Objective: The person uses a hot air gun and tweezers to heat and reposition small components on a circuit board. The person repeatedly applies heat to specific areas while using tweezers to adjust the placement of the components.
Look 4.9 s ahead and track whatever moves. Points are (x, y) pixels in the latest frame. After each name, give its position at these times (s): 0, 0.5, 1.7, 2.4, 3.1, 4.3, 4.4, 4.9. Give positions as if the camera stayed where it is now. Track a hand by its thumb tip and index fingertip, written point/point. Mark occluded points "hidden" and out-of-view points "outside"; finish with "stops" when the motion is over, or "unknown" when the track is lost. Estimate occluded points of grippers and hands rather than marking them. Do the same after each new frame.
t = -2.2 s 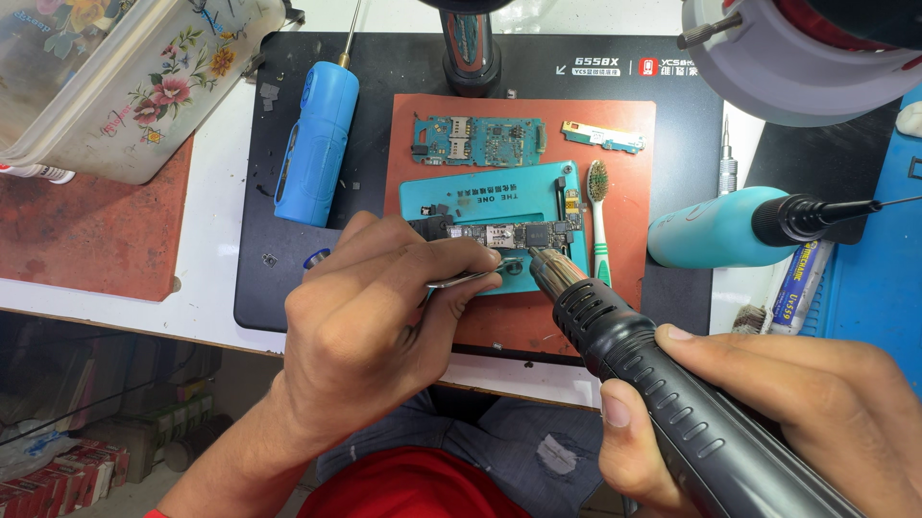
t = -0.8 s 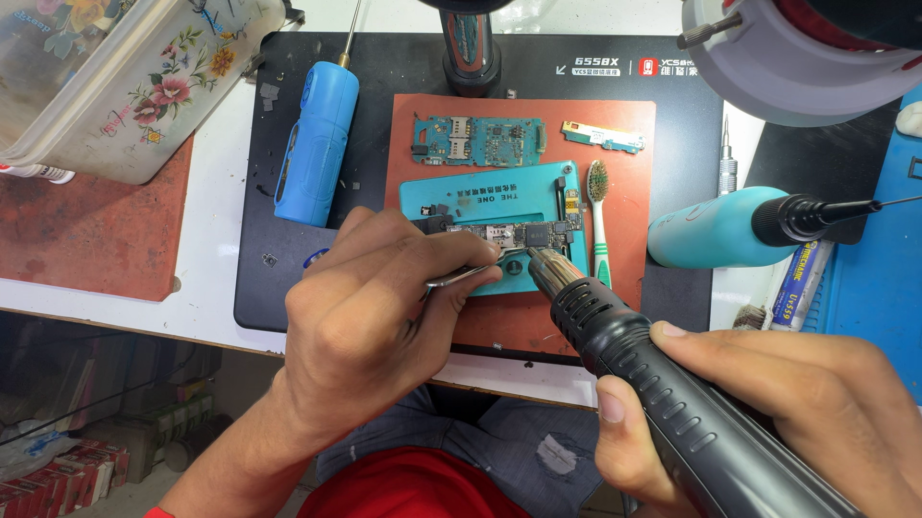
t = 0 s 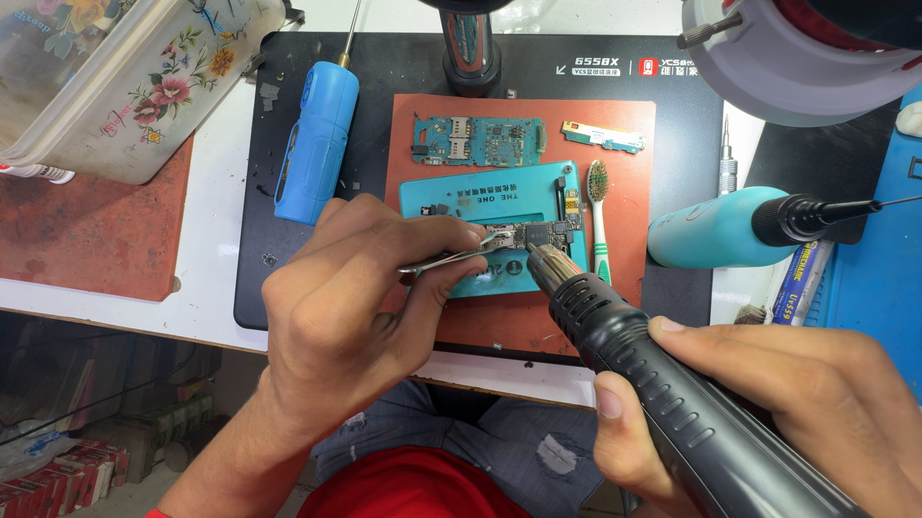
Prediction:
curved metal tweezers: (452, 258) (461, 255) (463, 276) (455, 236) (455, 230) (452, 230) (452, 230) (452, 259)
left hand: (466, 255)/(464, 232) (477, 255)/(471, 234) (474, 282)/(469, 256) (468, 241)/(462, 215) (469, 237)/(460, 215) (465, 231)/(460, 216) (465, 231)/(460, 216) (462, 259)/(460, 238)
right hand: (604, 375)/(670, 330) (595, 363)/(662, 321) (605, 392)/(670, 343) (589, 368)/(659, 324) (594, 378)/(660, 327) (584, 361)/(633, 316) (585, 366)/(629, 322) (599, 381)/(656, 338)

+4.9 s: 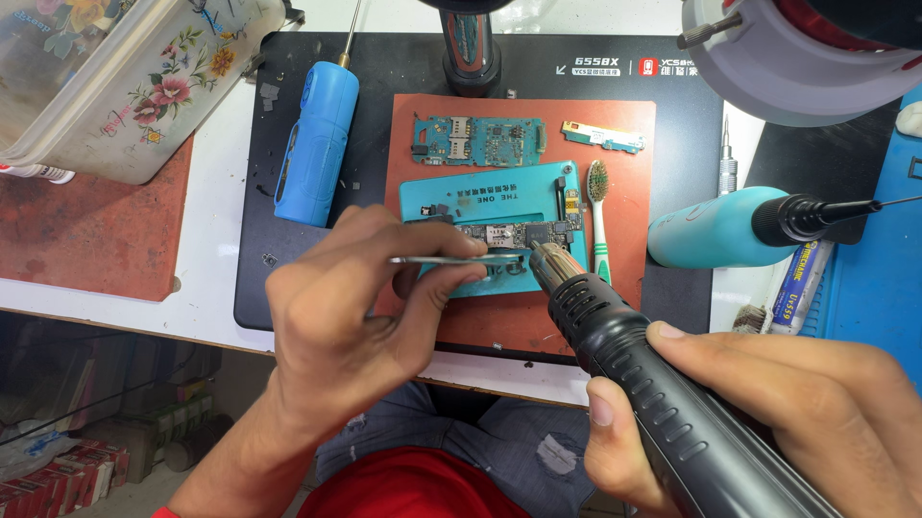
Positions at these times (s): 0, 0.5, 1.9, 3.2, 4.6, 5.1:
black hot air gun: (666, 400) (674, 403) (666, 408) (609, 450) (633, 433) (629, 420)
curved metal tweezers: (452, 259) (466, 267) (450, 253) (408, 253) (438, 235) (443, 236)
left hand: (462, 259)/(460, 238) (478, 276)/(473, 244) (474, 261)/(465, 223) (446, 267)/(403, 234) (479, 237)/(456, 215) (485, 241)/(458, 219)
right hand: (600, 382)/(657, 339) (616, 392)/(691, 341) (624, 411)/(719, 356) (546, 447)/(588, 397) (553, 444)/(588, 392) (566, 444)/(601, 394)

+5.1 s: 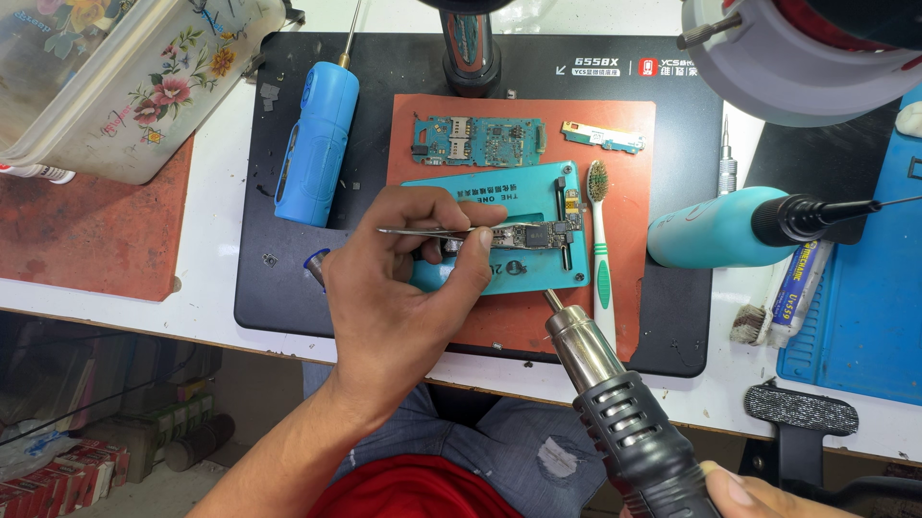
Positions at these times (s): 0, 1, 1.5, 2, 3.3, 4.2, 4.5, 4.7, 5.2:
black hot air gun: (625, 417) (628, 404) (629, 393) (627, 390) (631, 388) (632, 388) (626, 388) stops
right hand: (563, 442)/(598, 392) (622, 442)/(691, 407) (581, 426)/(602, 385) (570, 416)/(624, 361) (574, 406)/(656, 350) (572, 410)/(634, 358) (566, 385)/(663, 341) (573, 374)/(647, 346) (573, 393)/(635, 346)

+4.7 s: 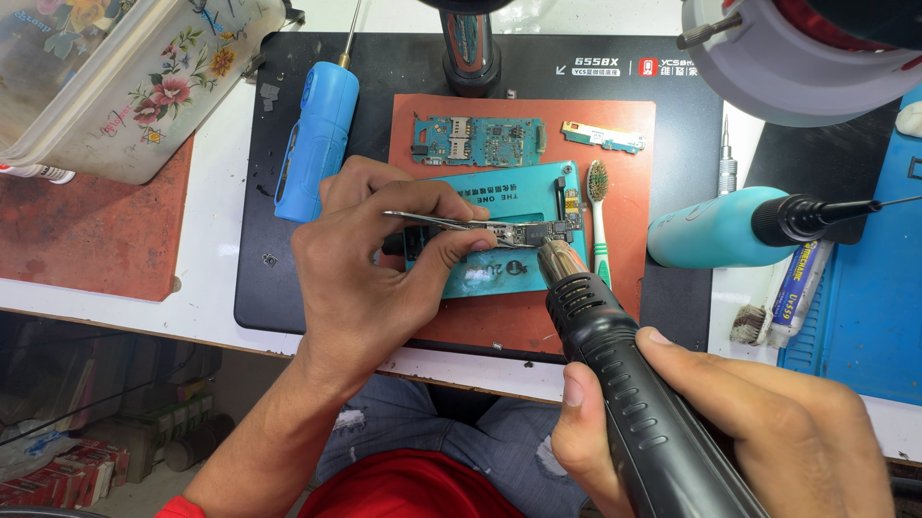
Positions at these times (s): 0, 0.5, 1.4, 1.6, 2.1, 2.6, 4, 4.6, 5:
right hand: (575, 374)/(650, 346) (575, 394)/(637, 346) (561, 376)/(653, 348) (564, 386)/(651, 351) (618, 433)/(675, 385) (564, 396)/(643, 359) (565, 389)/(652, 346) (577, 416)/(640, 378) (561, 390)/(657, 344)

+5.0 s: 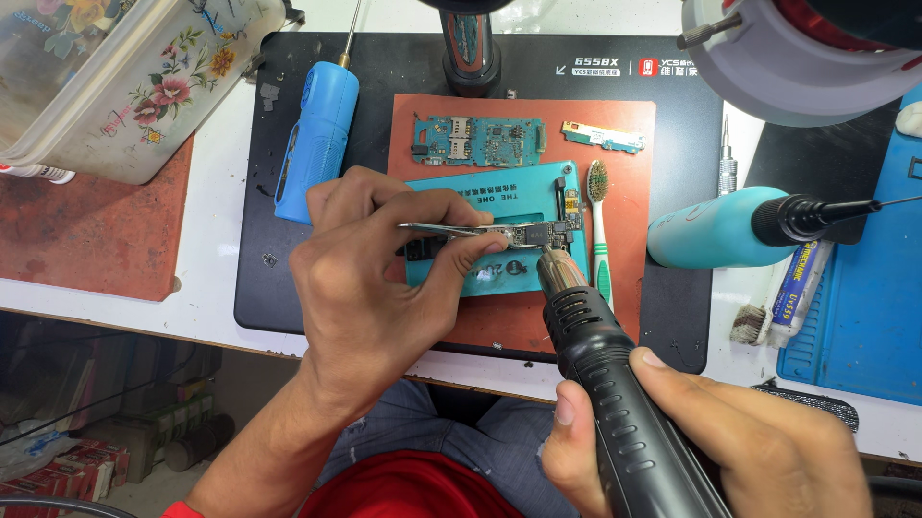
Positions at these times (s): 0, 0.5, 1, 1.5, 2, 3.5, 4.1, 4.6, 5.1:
right hand: (561, 390)/(657, 344) (563, 372)/(663, 336) (571, 382)/(660, 343) (570, 376)/(660, 335) (567, 379)/(649, 332) (550, 359)/(629, 314) (556, 363)/(629, 320) (557, 362)/(632, 322) (560, 353)/(626, 321)

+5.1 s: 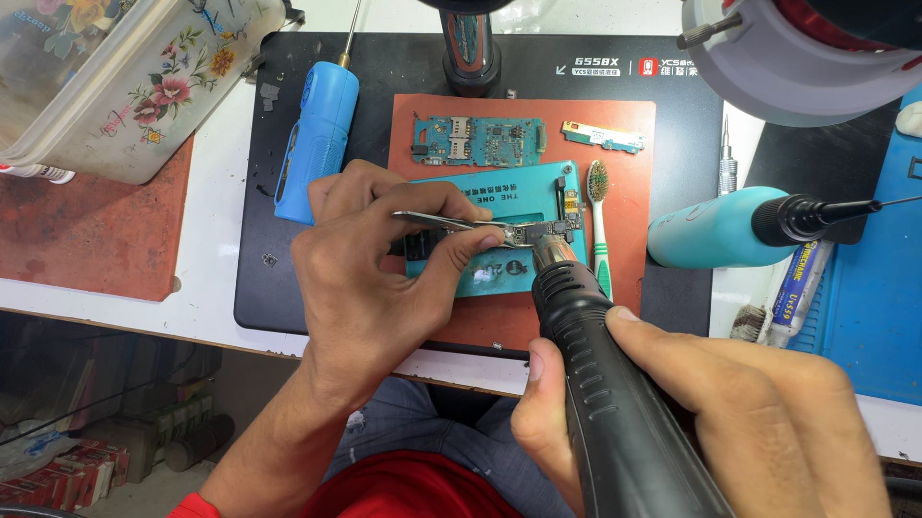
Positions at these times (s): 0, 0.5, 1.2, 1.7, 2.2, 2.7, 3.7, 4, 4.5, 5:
curved metal tweezers: (454, 223) (455, 225) (453, 225) (453, 227) (453, 232) (447, 238) (462, 253) (458, 256) (453, 269) (457, 281)
left hand: (491, 234)/(467, 210) (495, 237)/(467, 210) (493, 241)/(465, 210) (490, 236)/(465, 216) (488, 234)/(466, 217) (483, 248)/(454, 217) (491, 255)/(466, 231) (491, 255)/(465, 238) (489, 268)/(468, 254) (497, 271)/(473, 268)
right hand: (560, 352)/(627, 320) (562, 345)/(620, 316) (552, 343)/(616, 313) (556, 344)/(617, 313) (559, 352)/(624, 321) (565, 359)/(628, 327) (563, 362)/(624, 332) (567, 379)/(630, 359) (577, 406)/(616, 398) (582, 391)/(608, 410)

